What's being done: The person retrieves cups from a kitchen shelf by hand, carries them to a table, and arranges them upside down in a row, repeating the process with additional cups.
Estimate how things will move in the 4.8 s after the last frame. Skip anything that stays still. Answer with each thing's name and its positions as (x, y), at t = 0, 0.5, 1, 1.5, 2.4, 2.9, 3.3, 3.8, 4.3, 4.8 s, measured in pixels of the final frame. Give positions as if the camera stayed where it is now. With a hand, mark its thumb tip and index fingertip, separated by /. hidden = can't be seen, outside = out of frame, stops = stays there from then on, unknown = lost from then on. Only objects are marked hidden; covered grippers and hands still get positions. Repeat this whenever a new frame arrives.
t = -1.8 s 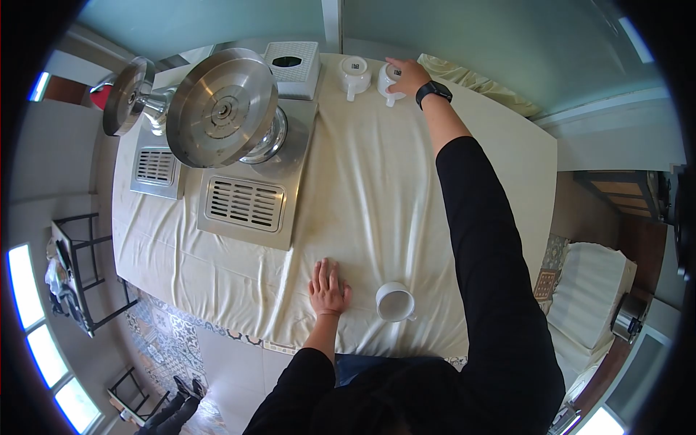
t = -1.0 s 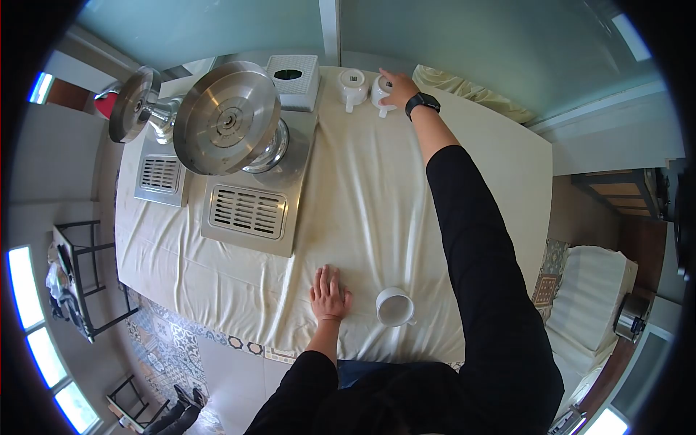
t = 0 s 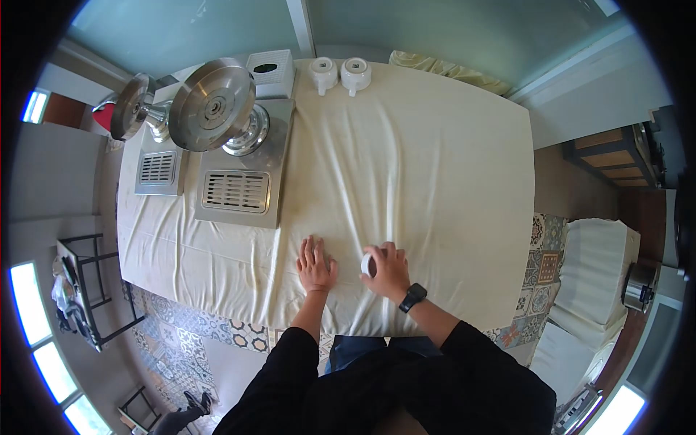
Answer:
white ceramic cup: (373, 264) (367, 231) (377, 222) (387, 83) (365, 75) (365, 75) (365, 75) (365, 75) (365, 75) (378, 72)
left hand: (331, 260)/(319, 239) (387, 254)/(354, 214) (365, 239)/(362, 203) (322, 229)/(315, 208) stops
right hand: (367, 273)/(368, 247) (388, 207)/(362, 202) (376, 239)/(384, 200) (387, 96)/(394, 69) (357, 69)/(354, 46) (321, 77)/(300, 61) (351, 78)/(337, 51) (353, 81)/(339, 53) (351, 75)/(342, 48) (383, 88)/(381, 59)

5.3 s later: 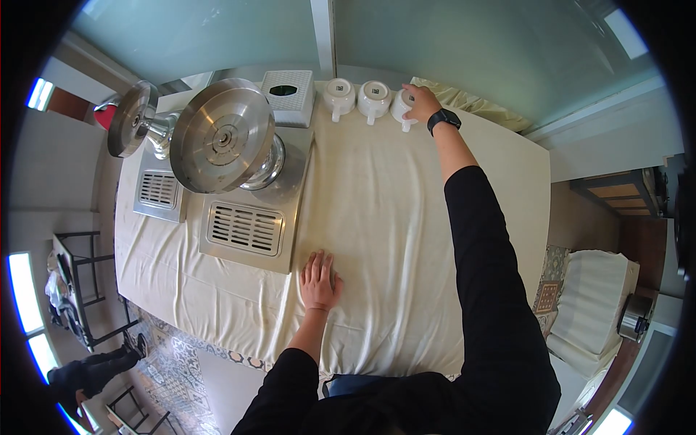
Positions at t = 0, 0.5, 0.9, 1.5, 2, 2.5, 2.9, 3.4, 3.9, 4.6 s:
left hand: (336, 276)/(330, 256) (335, 276)/(330, 256) (337, 278)/(332, 257) (499, 367)/(509, 357) (499, 371)/(501, 354) (539, 294)/(532, 290) (607, 252)/(603, 248) (588, 208)/(583, 209) (592, 138)/(587, 137) (579, 89)/(577, 90)
right hand: (404, 119)/(402, 85) (403, 135)/(415, 107) (433, 349)/(435, 337) (493, 413)/(495, 408) (528, 407)/(529, 403) (558, 351)/(557, 349) (567, 331)/(565, 332) (615, 232)/(614, 233) (614, 188)/(612, 189) (596, 99)/(595, 101)

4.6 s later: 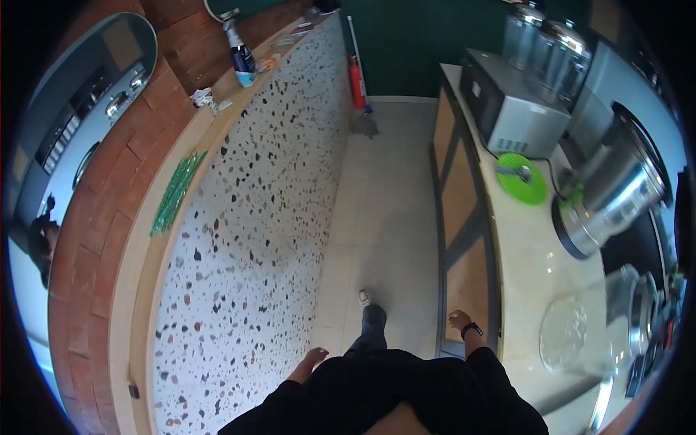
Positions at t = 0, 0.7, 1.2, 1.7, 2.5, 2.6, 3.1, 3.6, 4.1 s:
left hand: (325, 356)/(329, 355) (333, 181)/(332, 184) (341, 147)/(338, 153) (350, 100)/(346, 103) (427, 68)/(427, 70) (436, 67)/(436, 69) (523, 74)/(523, 77) (536, 97)/(535, 98) (598, 129)/(598, 131)
right hand: (448, 319)/(446, 321) (440, 245)/(440, 248) (424, 125)/(426, 127) (407, 83)/(407, 84) (460, 47)/(461, 49) (467, 54)/(468, 56) (508, 67)/(510, 70) (565, 87)/(567, 89) (605, 119)/(606, 122)

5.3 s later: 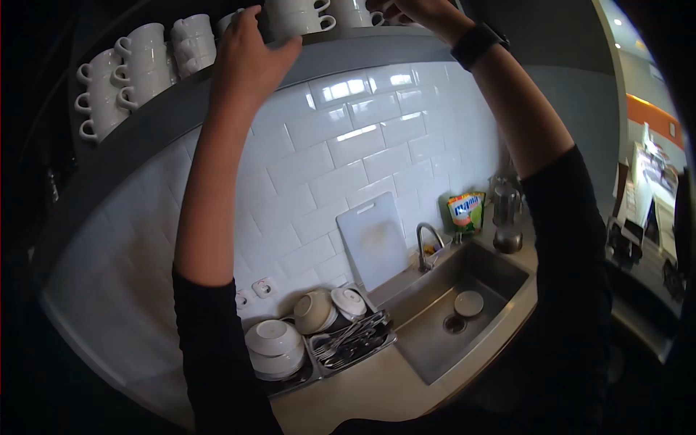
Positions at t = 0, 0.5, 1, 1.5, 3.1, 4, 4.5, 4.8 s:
stack of white cups: (296, 16) (294, 14) (289, 15) (284, 17) hidden outside hidden hidden
left hand: (293, 40)/(252, 10) (307, 23)/(253, 20) unknown

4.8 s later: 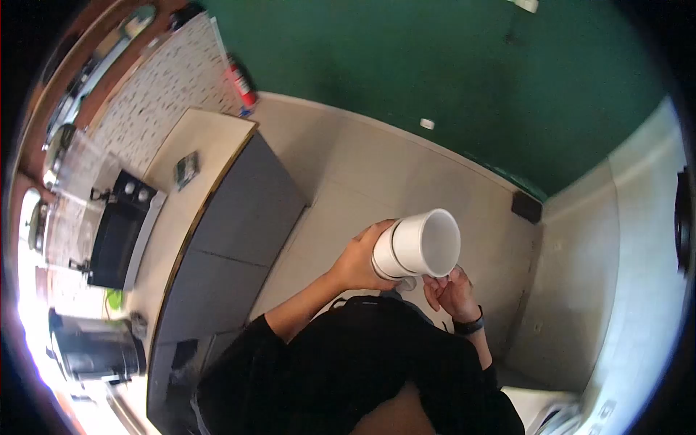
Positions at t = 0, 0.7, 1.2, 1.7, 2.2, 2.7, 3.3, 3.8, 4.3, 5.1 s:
stack of white cups: (416, 247) (342, 100) (301, 47) (252, 36) (192, 65) (155, 83) (122, 125) (95, 179) (78, 227) (69, 305)
left hand: (397, 282)/(396, 223) (342, 122)/(325, 97) (294, 60)/(288, 42) (254, 45)/(242, 40) (199, 70)/(186, 71) (160, 85)/(149, 89) (129, 120)/(120, 131) (101, 173)/(93, 185) (82, 222)/(76, 234) (71, 299)/(70, 310)
right hand: (453, 265)/(436, 281) (369, 93)/(368, 106) (322, 42)/(319, 51) (265, 26)/(265, 33) (199, 53)/(200, 58) (161, 73)/(161, 77) (121, 118)/(125, 119) (94, 171)/(97, 173) (77, 218)/(79, 221) (66, 296)/(68, 295)

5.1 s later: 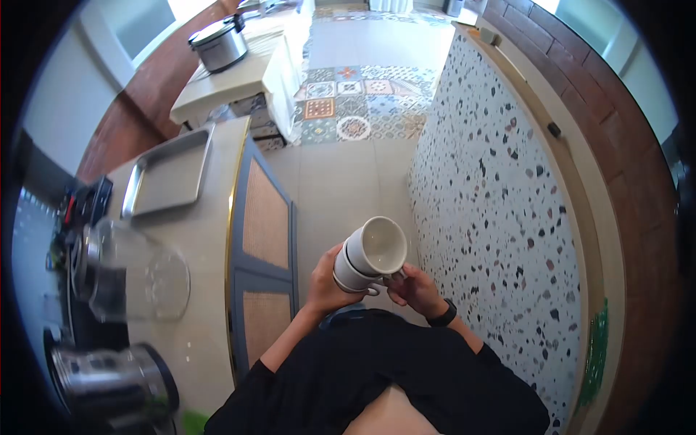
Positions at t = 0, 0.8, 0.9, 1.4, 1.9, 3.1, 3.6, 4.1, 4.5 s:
stack of white cups: (370, 254) (385, 70) (384, 58) (381, 28) (419, 20) (476, 19) (499, 34) (516, 45) (527, 56)
left hand: (369, 290)/(347, 245) (380, 87)/(372, 66) (380, 74)/(371, 56) (381, 39)/(375, 32) (411, 26)/(416, 18) (467, 18)/(476, 19) (491, 31)/(501, 36) (510, 42)/(519, 48) (524, 56)/(530, 61)
right hand: (408, 264)/(399, 280) (405, 71)/(398, 78) (403, 59)/(396, 65) (394, 28)/(392, 32) (426, 20)/(421, 21) (477, 18)/(473, 17) (497, 31)/(493, 29) (512, 40)/(509, 38) (523, 50)/(522, 49)

